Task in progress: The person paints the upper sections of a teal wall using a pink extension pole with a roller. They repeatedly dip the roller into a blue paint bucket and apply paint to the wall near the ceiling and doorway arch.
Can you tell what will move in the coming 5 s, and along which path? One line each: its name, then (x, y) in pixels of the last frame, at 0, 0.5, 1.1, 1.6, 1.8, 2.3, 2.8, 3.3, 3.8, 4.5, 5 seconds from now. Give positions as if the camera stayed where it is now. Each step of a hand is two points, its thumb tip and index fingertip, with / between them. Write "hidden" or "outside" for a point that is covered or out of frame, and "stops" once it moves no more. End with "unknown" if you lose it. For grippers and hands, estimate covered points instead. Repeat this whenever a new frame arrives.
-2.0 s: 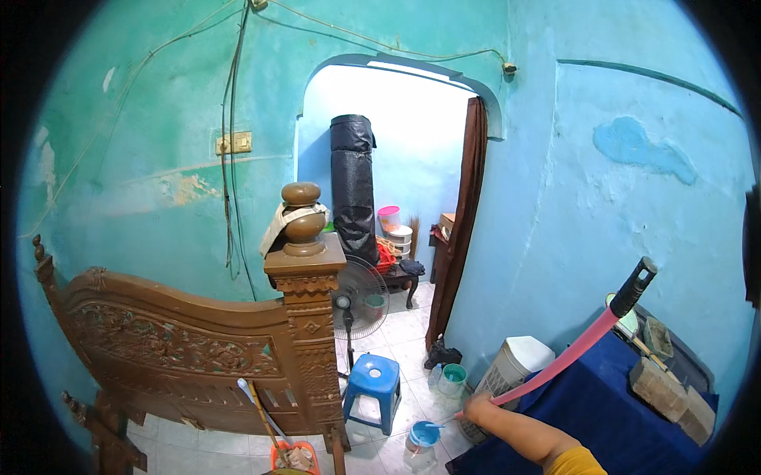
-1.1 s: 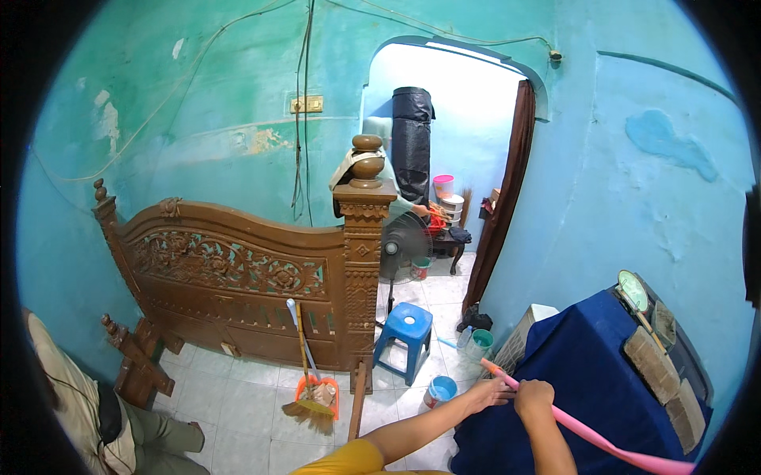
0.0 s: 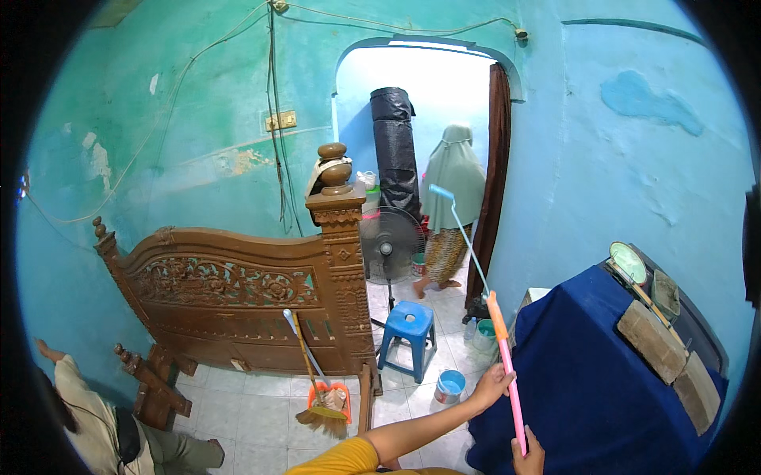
pink extension pole with paint roller: (508, 366) (476, 259) (379, 142) (304, 94) (285, 96) (263, 106) (251, 107) (244, 105) (243, 61) (246, 58) (253, 105)
left hand: (515, 373)/(513, 370) (483, 264)/(484, 258) (375, 120)/(381, 120) (322, 133)/(321, 129) (277, 176)/(278, 168) (237, 338)/(243, 335) (250, 372)/(258, 373) (260, 392)/(268, 392) (272, 406)/(279, 404) (281, 414)/(287, 412) (291, 423)/(295, 420)
right hand: (517, 439)/(528, 426) (511, 446)/(513, 436) (465, 405)/(453, 403) (342, 298)/(345, 274) (304, 267)/(310, 245) (267, 236)/(276, 218) (247, 220)/(256, 206) (236, 217)/(243, 204) (231, 141)/(242, 128) (235, 131)/(245, 120) (247, 210)/(258, 194)

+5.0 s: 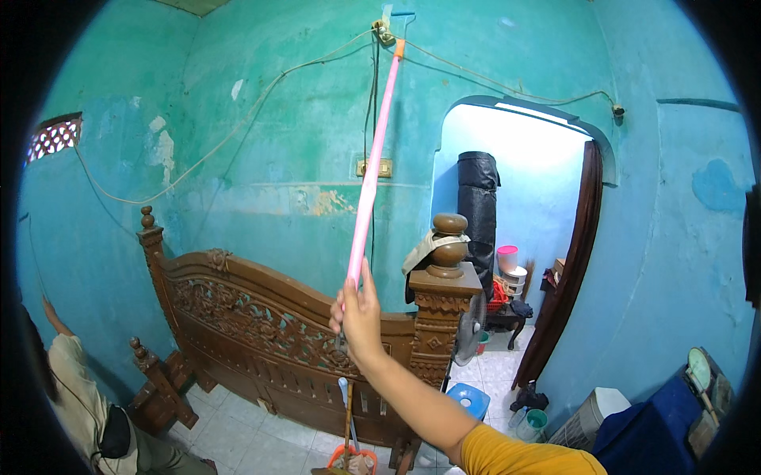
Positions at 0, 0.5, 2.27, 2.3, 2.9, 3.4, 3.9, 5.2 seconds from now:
pink extension pole with paint roller: (378, 142) (385, 127) (403, 53) (399, 60) (413, 110) (404, 154) (408, 184) (414, 69)
right hand: (348, 280)/(362, 259) (361, 266)/(376, 247) (386, 130)/(400, 122) (384, 136)/(398, 126) (400, 226)/(413, 210) (384, 308)/(399, 284) (384, 356)/(398, 330) (384, 146)/(394, 136)

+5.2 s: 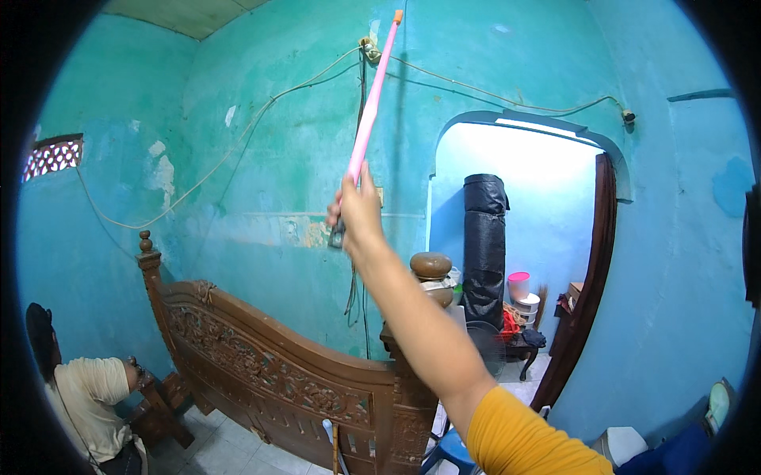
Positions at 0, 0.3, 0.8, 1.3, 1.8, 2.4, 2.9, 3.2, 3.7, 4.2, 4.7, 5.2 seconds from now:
pink extension pole with paint roller: (378, 81) (386, 41) (394, 46) (396, 98) (419, 183) (426, 87) (437, 38) (449, 48) (501, 108) (584, 201) (643, 271) (667, 296)
left hand: outside outside outside outside outside outside outside outside outside outside (552, 440)/(554, 443) (653, 377)/(656, 369)
right hand: (345, 175)/(362, 162) (357, 98)/(363, 93) (361, 104)/(373, 97) (350, 224)/(363, 205) (388, 374)/(407, 342) (401, 204)/(412, 189) (408, 94)/(413, 88) (422, 96)/(425, 90) (493, 214)/(492, 199) (567, 373)/(571, 361) (595, 452)/(606, 439) (614, 466)/(627, 454)

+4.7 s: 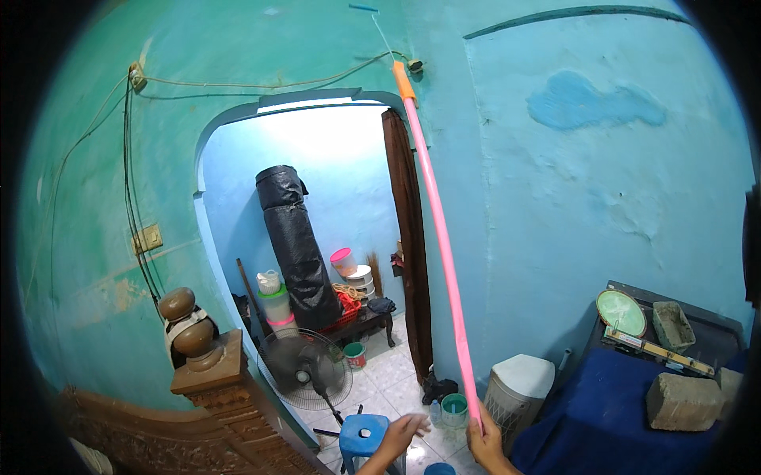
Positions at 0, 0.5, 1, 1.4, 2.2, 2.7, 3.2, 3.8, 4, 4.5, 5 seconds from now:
pink extension pole with paint roller: (439, 218) (480, 235) (465, 212) (459, 210) (453, 211) (450, 210) (450, 224) (450, 204) (450, 200) (443, 205) (449, 216)
left hand: (419, 417)/(426, 417) (498, 326)/(499, 314) (479, 279)/(483, 274) (471, 270)/(478, 267) (463, 267)/(468, 262) (460, 266)/(464, 263) (460, 283)/(463, 276) (461, 256)/(468, 253) (462, 251)/(469, 251) (455, 258)/(463, 255) (463, 272)/(469, 269)
right hand: (472, 418)/(477, 399) (506, 421)/(516, 404) (485, 381)/(499, 361) (476, 365)/(490, 345) (465, 357)/(480, 339) (462, 359)/(476, 341) (462, 374)/(476, 356) (464, 349)/(478, 330) (465, 345)/(478, 326) (461, 354)/(475, 334) (470, 369)/(483, 349)

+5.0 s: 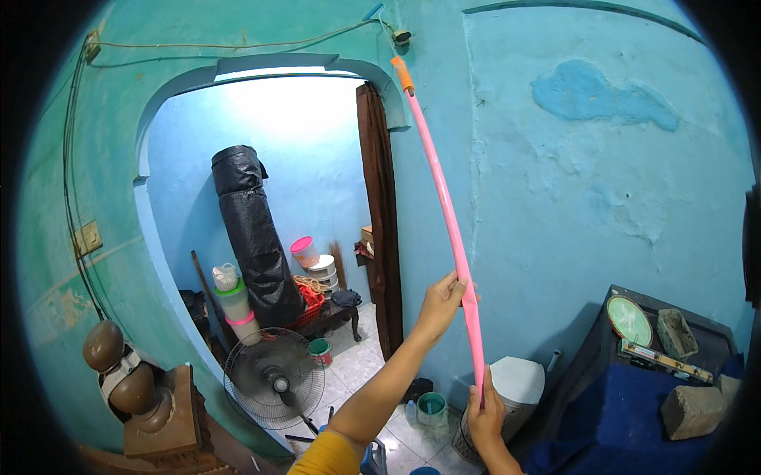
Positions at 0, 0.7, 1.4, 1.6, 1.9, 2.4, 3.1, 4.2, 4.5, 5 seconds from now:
pink extension pole with paint roller: (448, 209) (450, 203) (466, 185) (472, 194) (469, 189) (471, 187) (466, 168) (470, 163) (486, 184) (482, 186)
left hand: (467, 279)/(471, 274) (466, 269)/(473, 265) (480, 249)/(489, 247) (485, 258)/(494, 257) (486, 251)/(494, 251) (486, 247)/(493, 247) (452, 275)/(457, 270) (433, 417)/(441, 415) (441, 423)/(449, 421) (438, 427)/(446, 425)
right hand: (473, 391)/(488, 367) (475, 382)/(490, 359) (488, 363)/(503, 340) (493, 371)/(508, 348) (494, 370)/(510, 346) (494, 367)/(510, 343) (486, 329)/(501, 305) (495, 328)/(512, 302) (512, 355)/(528, 330) (510, 364)/(526, 339)

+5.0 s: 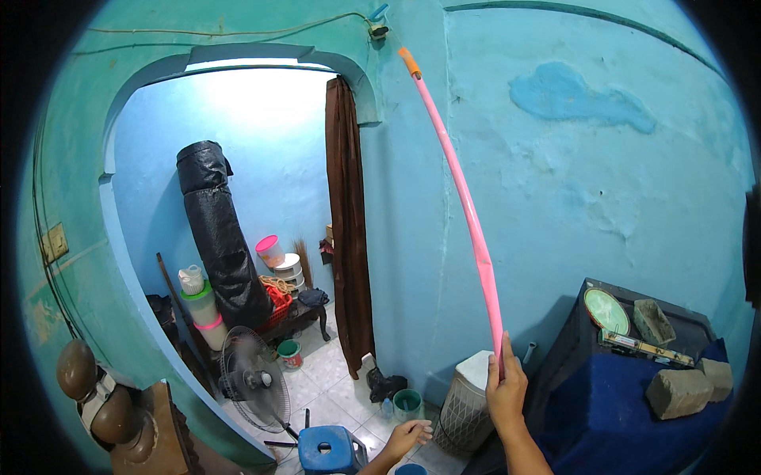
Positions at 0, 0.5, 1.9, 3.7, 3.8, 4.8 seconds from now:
pink extension pole with paint roller: (461, 183) (453, 187) (454, 351) outside outside outside
left hand: (422, 425)/(430, 423) (420, 429)/(427, 426) (450, 348)/(456, 345) outside outside outside
right hand: (495, 358)/(509, 333) (484, 365)/(498, 339) outside unknown

